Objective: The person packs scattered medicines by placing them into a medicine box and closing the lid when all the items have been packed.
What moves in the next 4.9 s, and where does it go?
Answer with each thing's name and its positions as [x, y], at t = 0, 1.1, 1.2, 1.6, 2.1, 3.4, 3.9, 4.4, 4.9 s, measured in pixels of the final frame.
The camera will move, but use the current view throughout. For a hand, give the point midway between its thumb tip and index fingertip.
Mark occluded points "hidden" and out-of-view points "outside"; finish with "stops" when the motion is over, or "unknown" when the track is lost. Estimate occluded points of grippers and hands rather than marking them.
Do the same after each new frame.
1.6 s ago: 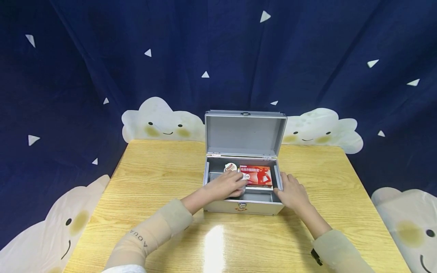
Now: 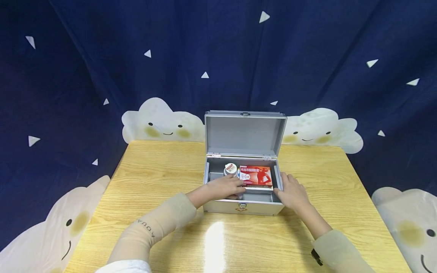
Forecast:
left hand: [244, 194] [243, 195] [244, 194] [242, 160] [214, 119] [212, 111] [211, 112] [212, 119] [210, 126]

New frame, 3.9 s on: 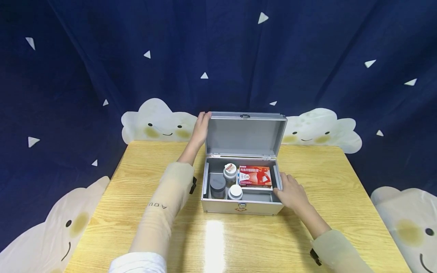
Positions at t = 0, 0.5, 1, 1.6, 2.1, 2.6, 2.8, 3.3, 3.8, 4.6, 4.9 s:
silver medicine box lid: [244, 135] [246, 137] [246, 140] [247, 147] [246, 154] [245, 157] [244, 159] [245, 165] [244, 170] stops
left hand: [210, 113] [211, 120] [210, 127] [210, 139] [211, 148] [211, 156] [211, 160] [211, 171] [212, 182] [212, 188] [212, 188]
right hand: [279, 180] [279, 180] [279, 180] [286, 169] [296, 150] [290, 154] [289, 158] [289, 171] [286, 183] [284, 188] [285, 189]

